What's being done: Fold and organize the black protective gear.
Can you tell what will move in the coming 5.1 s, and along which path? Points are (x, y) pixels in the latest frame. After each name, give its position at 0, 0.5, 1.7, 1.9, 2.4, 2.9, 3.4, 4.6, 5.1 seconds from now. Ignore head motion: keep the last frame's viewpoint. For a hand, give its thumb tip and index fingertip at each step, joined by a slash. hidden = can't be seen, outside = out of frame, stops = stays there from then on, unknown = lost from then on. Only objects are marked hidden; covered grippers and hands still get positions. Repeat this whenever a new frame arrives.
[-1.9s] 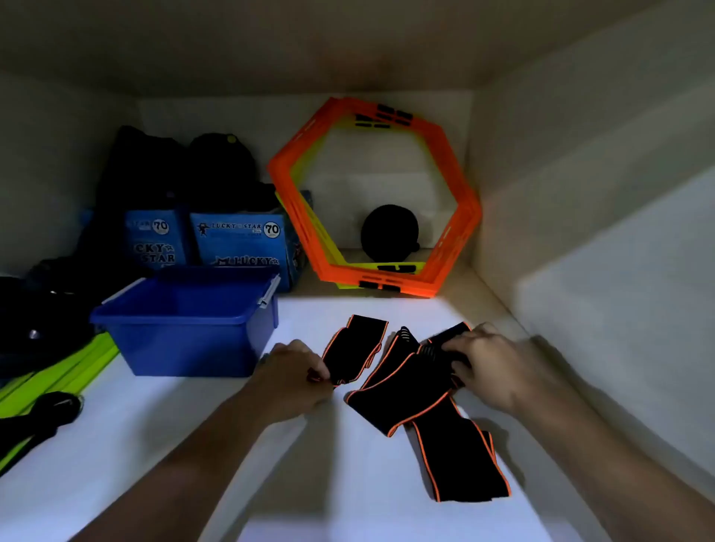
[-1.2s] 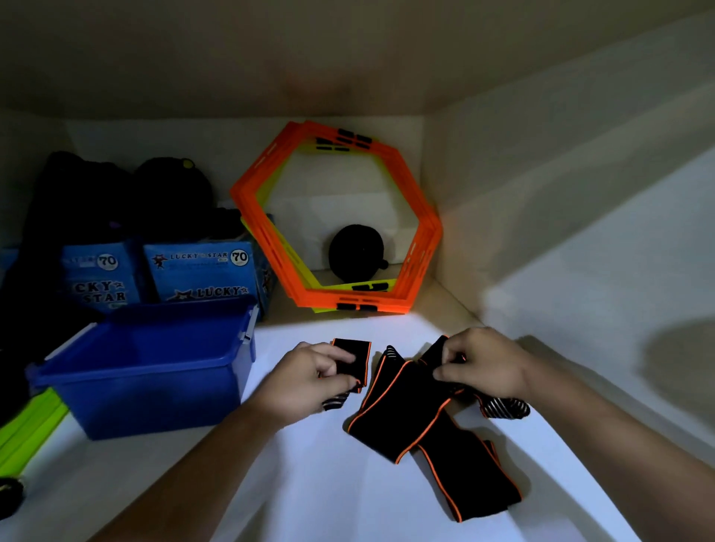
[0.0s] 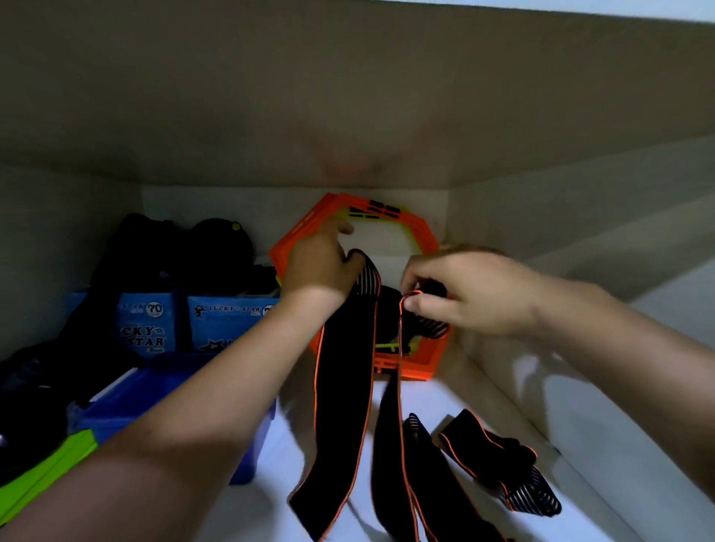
black wrap with orange edges: (343, 397) (388, 401) (393, 402) (380, 399) (401, 404) (383, 405) (384, 398) (352, 509) (351, 511)
black wrap with orange edges: (391, 436) (416, 401) (398, 402) (411, 405) (418, 408) (389, 405) (384, 398) (352, 509) (351, 511)
left hand: (356, 249)/(355, 241) (392, 258)/(397, 273) (378, 273)/(397, 254) (360, 265)/(374, 247) (386, 276)/(405, 246) (387, 276)/(382, 238) (402, 408)/(435, 377) outside/(362, 508) outside
right hand: (413, 300)/(404, 294) (400, 277)/(393, 252) (390, 272)/(411, 276) (394, 284)/(406, 302) (410, 286)/(420, 279) (397, 260)/(402, 257) (409, 232)/(415, 234) (359, 405)/(360, 400) outside

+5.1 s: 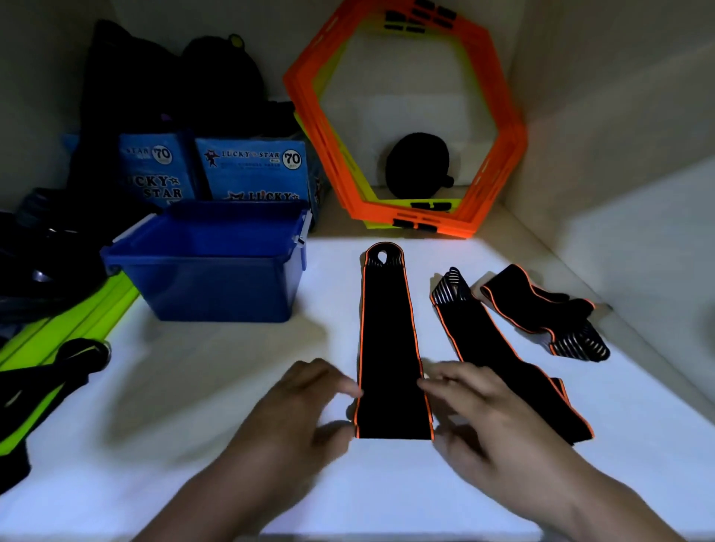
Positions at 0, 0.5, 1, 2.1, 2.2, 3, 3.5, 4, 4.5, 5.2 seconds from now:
black wrap with orange edges: (391, 346) (393, 359) (402, 368) (404, 356) (406, 357) (413, 360) (419, 355) (419, 358) (420, 361) (526, 344)
black wrap with orange edges: (391, 346) (393, 359) (402, 368) (404, 356) (406, 357) (413, 360) (419, 355) (419, 358) (420, 361) (526, 344)
left hand: (346, 423)/(367, 395) (370, 422)/(395, 389) (369, 389)/(378, 366) (385, 403)/(386, 394) (389, 404)/(389, 384) (386, 369)/(397, 356) (391, 385)/(402, 352) (393, 342)/(371, 369) (384, 353)/(381, 368) (458, 328)/(474, 316)
right hand: (443, 437)/(416, 387) (435, 438)/(401, 395) (430, 390)/(428, 403) (431, 421)/(412, 383) (439, 400)/(422, 377) (435, 374)/(432, 365) (451, 395)/(434, 362) (441, 349)/(439, 336) (440, 355)/(456, 372) (527, 343)/(520, 329)

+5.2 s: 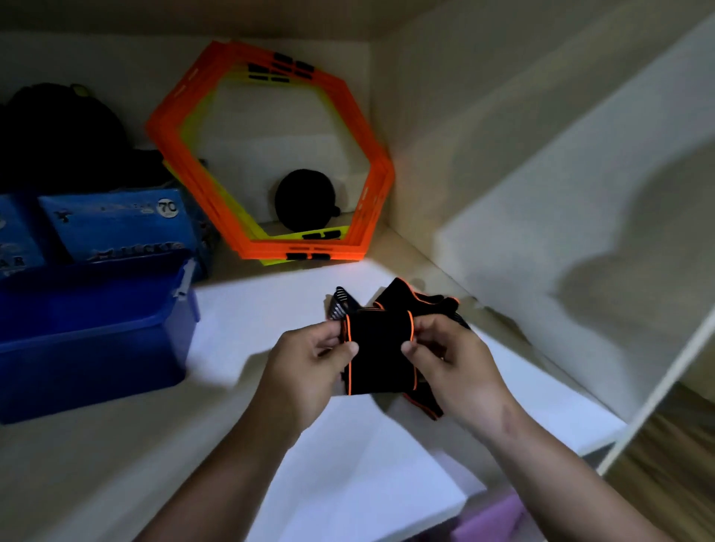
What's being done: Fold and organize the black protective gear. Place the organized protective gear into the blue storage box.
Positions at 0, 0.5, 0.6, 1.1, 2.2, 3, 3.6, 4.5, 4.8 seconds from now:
black wrap with orange edges: (380, 352) (651, 376) (667, 385) (654, 363) (523, 311) stops
black wrap with orange edges: (380, 352) (651, 376) (667, 385) (654, 363) (523, 311) stops
black wrap with orange edges: (422, 397) (422, 397) (422, 397) (422, 397) (422, 397) (390, 341) (345, 291) (312, 296) (308, 323)
black wrap with orange edges: (416, 302) (416, 302) (416, 302) (416, 302) (416, 302) (395, 301) (401, 283) (402, 366) (409, 382)
left hand: (350, 347)/(362, 332) (522, 362)/(528, 331) (530, 369)/(538, 346) (540, 382)/(541, 356) (458, 307)/(460, 293) (354, 316)/(338, 307) (297, 231)/(307, 223) (309, 259)/(307, 254) (310, 269)/(312, 274)
right hand: (409, 346)/(401, 335) (581, 372)/(568, 350) (589, 389)/(578, 358) (550, 419)/(556, 384) (485, 345)/(483, 319) (411, 327)/(419, 320) (432, 236)/(414, 230) (389, 345)/(361, 344) (377, 383)/(360, 380)

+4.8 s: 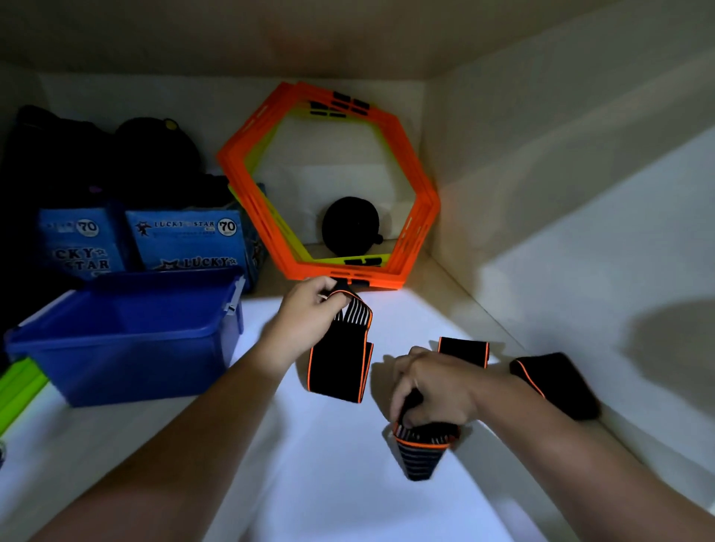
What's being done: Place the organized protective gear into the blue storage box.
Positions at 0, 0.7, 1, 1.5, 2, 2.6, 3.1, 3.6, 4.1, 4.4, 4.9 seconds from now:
black wrap with orange edges: (340, 355) (335, 354) (331, 351) (329, 361) (349, 296) (342, 301) (371, 299) (374, 309) (363, 383) (368, 406) (364, 402)
black wrap with orange edges: (436, 425) (420, 420) (397, 355) (358, 325) (350, 291) (343, 302) (371, 300) (374, 309) (363, 383) (368, 406) (364, 402)
left hand: (346, 298)/(348, 303) (341, 293)/(352, 279) (346, 252)/(347, 250) (348, 231)/(344, 207) (335, 179)/(351, 131) (330, 161)/(333, 132) (373, 226)/(392, 228) (372, 360)/(384, 335) (344, 434)/(353, 359) (345, 444)/(369, 392) (314, 432)/(320, 420)
right hand: (403, 421)/(386, 415) (380, 385)/(392, 377) (354, 275)/(378, 288) (366, 205)/(381, 228) (364, 146)/(375, 166) (359, 149)/(373, 158) (380, 136)/(387, 150) (408, 131)/(408, 141) (385, 260)/(389, 268) (380, 303)/(386, 312) (402, 386)/(403, 389)

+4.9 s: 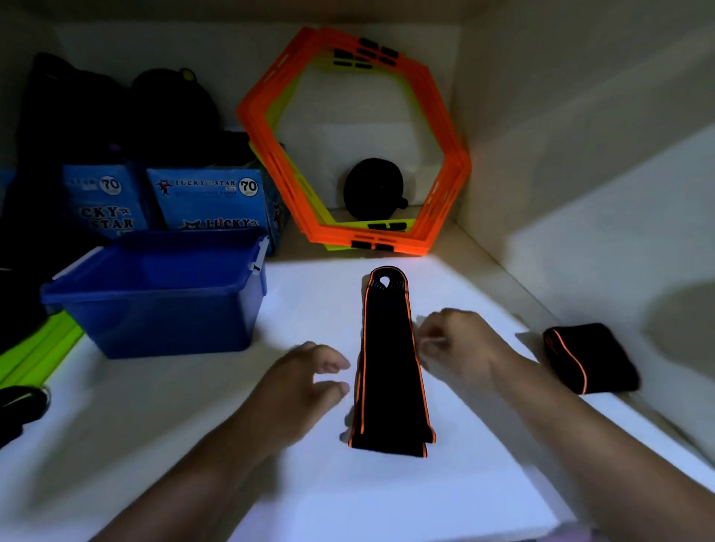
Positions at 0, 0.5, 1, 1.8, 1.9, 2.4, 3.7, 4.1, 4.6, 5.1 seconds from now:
black wrap with orange edges: (390, 367) (390, 369) (389, 364) (376, 357) (377, 354) (384, 348) (406, 351) (412, 348) (416, 357) (415, 351)
black wrap with orange edges: (390, 367) (390, 369) (389, 364) (376, 357) (377, 354) (384, 348) (406, 351) (412, 348) (416, 357) (415, 351)
left hand: (342, 392)/(348, 382) (350, 439)/(347, 445) (356, 436)/(385, 388) (357, 392)/(335, 419) (356, 389)/(337, 415) (375, 413)/(381, 373) (386, 364)/(394, 343) (390, 371)/(398, 348) (395, 345)/(374, 351) (396, 350)/(386, 374)
right hand: (430, 353)/(431, 355) (442, 450)/(437, 453) (422, 459)/(402, 394) (410, 381)/(402, 382) (408, 377)/(399, 374) (411, 375)/(401, 362) (421, 369)/(418, 354) (436, 389)/(425, 359) (434, 345)/(444, 356) (434, 335)/(457, 357)

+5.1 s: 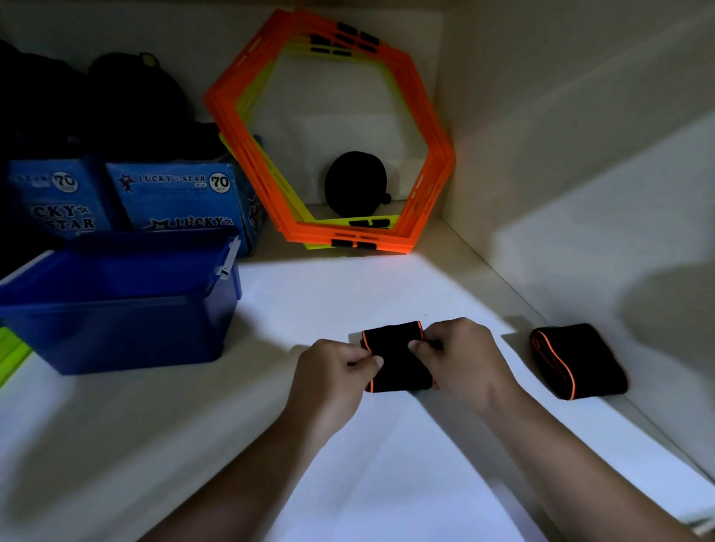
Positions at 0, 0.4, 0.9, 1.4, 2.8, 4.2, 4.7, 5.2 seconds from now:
black wrap with orange edges: (397, 358) (396, 343) (489, 311) (517, 309) (531, 313) stops
black wrap with orange edges: (397, 358) (396, 343) (489, 311) (517, 309) (531, 313) stops
blue plastic storage box: (123, 302) (123, 302) (123, 302) (123, 302) (123, 302) (279, 320) (309, 356) (312, 364)
left hand: (377, 357)/(367, 382) (368, 342)/(371, 346) (459, 314)/(460, 313) (487, 317)/(489, 318) (216, 248)/(233, 236) (190, 339)/(218, 320) (227, 398)/(246, 372) (253, 352)/(265, 326)
right hand: (418, 339)/(442, 362) (430, 340)/(433, 350) (511, 299)/(515, 304) (559, 294)/(554, 292) (278, 250)/(279, 210) (363, 326)/(353, 320) (413, 371)/(403, 361) (396, 344)/(394, 320)

